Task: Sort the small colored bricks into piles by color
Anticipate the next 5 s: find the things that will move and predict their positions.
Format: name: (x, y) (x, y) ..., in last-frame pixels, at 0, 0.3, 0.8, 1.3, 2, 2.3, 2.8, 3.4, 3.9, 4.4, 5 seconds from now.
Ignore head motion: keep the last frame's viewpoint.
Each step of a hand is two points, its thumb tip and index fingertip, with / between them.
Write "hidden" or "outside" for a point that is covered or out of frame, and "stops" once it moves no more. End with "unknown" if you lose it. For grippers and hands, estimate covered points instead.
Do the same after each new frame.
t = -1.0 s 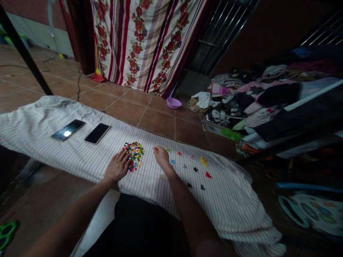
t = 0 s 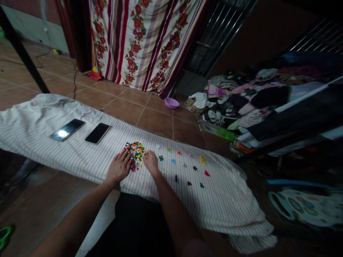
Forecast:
small green brick: (144, 155) (150, 154) (163, 155) (163, 158) (163, 157) hidden hidden hidden hidden hidden hidden
right hand: (146, 156)/(145, 155) (150, 156)/(149, 154) (164, 156)/(162, 155) (164, 161)/(161, 158) (164, 160)/(162, 155) (161, 159)/(158, 155) (145, 162)/(141, 161) (144, 156)/(141, 154) (142, 157)/(140, 155) (141, 155)/(140, 152) (147, 156)/(145, 155)

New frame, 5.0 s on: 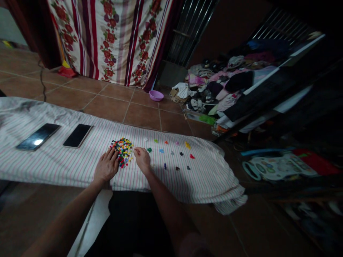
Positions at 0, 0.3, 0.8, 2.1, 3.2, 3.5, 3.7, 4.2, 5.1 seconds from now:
small brown brick: (135, 150) (156, 153) (177, 166) hidden hidden hidden hidden hidden hidden
small red brick: hidden hidden hidden hidden (130, 162) (141, 158) (149, 157) (180, 157) (193, 159)
right hand: (135, 151)/(133, 150) (157, 156)/(154, 153) (179, 168)/(176, 165) (148, 165)/(144, 163) (132, 165)/(129, 162) (143, 161)/(139, 159) (152, 160)/(148, 157) (181, 160)/(180, 158) (195, 161)/(193, 159)

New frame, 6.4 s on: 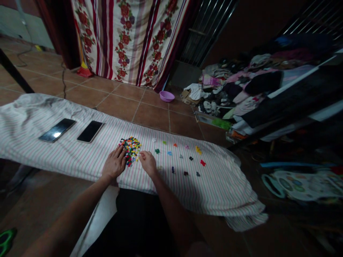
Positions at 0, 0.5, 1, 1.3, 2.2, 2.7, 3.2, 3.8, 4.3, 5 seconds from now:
small white brick: hidden (136, 154) (139, 151) (147, 146) (156, 140) (156, 140) hidden hidden hidden hidden
right hand: (141, 157)/(139, 154) (138, 156)/(137, 154) (140, 155)/(138, 152) (147, 147)/(146, 147) (158, 143)/(155, 141) (158, 143)/(154, 141) (147, 148)/(143, 147) (136, 156)/(131, 156) (135, 154)/(131, 154) (133, 153)/(131, 153)

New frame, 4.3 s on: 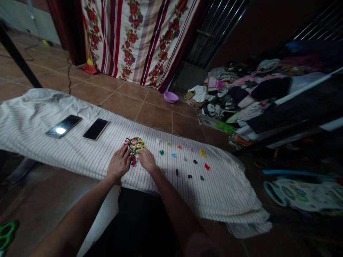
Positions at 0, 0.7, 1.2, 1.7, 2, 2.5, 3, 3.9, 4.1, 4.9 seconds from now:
small yellow brick: hidden hidden (141, 152) (163, 153) (183, 156) (203, 158) (203, 156) (206, 159) (204, 158) hidden
right hand: (140, 155)/(136, 154) (138, 153)/(136, 153) (142, 154)/(140, 152) (164, 155)/(162, 154) (183, 158)/(182, 156) (205, 161)/(201, 159) (204, 161)/(200, 160) (212, 166)/(206, 161) (209, 166)/(202, 161) (175, 156)/(171, 152)

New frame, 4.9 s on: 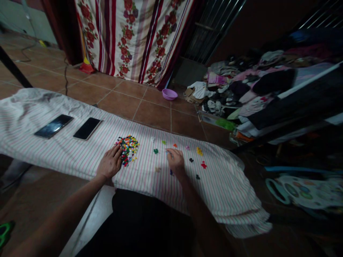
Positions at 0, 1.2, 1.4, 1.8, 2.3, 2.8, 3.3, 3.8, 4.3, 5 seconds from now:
small white brick: hidden hidden hidden (130, 154) (141, 146) (156, 140) (156, 138) (155, 138) (154, 139) hidden
right hand: (169, 154)/(165, 150) (133, 156)/(129, 155) (133, 157)/(129, 155) (132, 156)/(129, 154) (145, 149)/(140, 147) (159, 143)/(156, 140) (157, 142)/(153, 139) (156, 141)/(152, 139) (155, 141)/(152, 139) (139, 156)/(135, 153)

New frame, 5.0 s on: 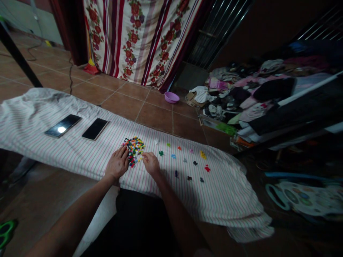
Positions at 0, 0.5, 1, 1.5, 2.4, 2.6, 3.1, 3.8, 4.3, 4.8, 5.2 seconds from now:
small yellow brick: (140, 160) (142, 159) (143, 157) (158, 156) (209, 160) (208, 158) (205, 157) hidden hidden hidden hidden
right hand: (145, 158)/(141, 155) (143, 160)/(140, 157) (144, 160)/(141, 158) (159, 160)/(156, 157) (212, 162)/(208, 160) (211, 161)/(208, 159) (209, 159)/(206, 156) (162, 156)/(160, 151) (157, 157)/(154, 155) (156, 155)/(154, 153) (156, 154)/(155, 152)

